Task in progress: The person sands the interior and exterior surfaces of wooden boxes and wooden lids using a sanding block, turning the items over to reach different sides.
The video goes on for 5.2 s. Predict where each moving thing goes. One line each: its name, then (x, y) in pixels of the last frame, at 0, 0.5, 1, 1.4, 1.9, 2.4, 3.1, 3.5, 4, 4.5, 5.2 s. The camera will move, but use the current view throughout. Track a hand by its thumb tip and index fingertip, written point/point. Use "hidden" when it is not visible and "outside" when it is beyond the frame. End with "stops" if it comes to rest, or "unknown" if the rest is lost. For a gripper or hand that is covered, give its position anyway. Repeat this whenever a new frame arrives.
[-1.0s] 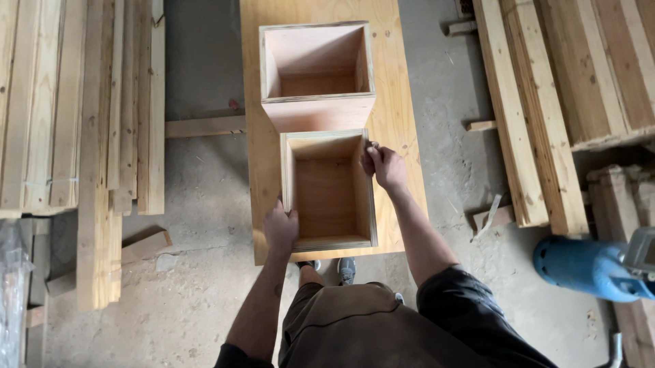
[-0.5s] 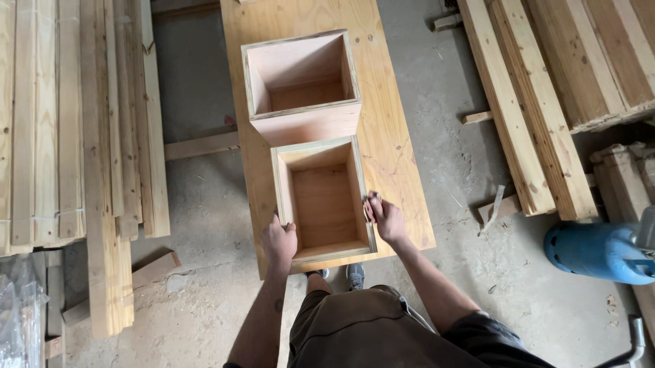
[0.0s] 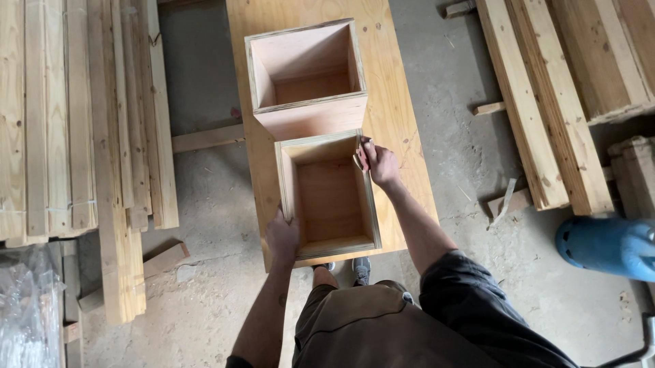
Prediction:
small sanding block: (363, 153) (376, 213) (382, 217) (372, 176) (386, 246) (372, 216) (368, 213) (364, 186) (362, 167) (365, 188) (364, 186)
left hand: (295, 220)/(283, 207) (296, 222)/(283, 211) (295, 222)/(283, 210) (295, 221)/(283, 212) (293, 219)/(288, 217) stops
right hand: (365, 145)/(365, 168) (374, 199)/(374, 224) (377, 206)/(379, 230) (372, 167)/(375, 190) (388, 233)/(390, 257) (373, 212)/(381, 218) (364, 217)/(375, 218) (359, 188)/(373, 190) (357, 174)/(370, 183) (361, 197)/(374, 209) (360, 190)/(374, 205)

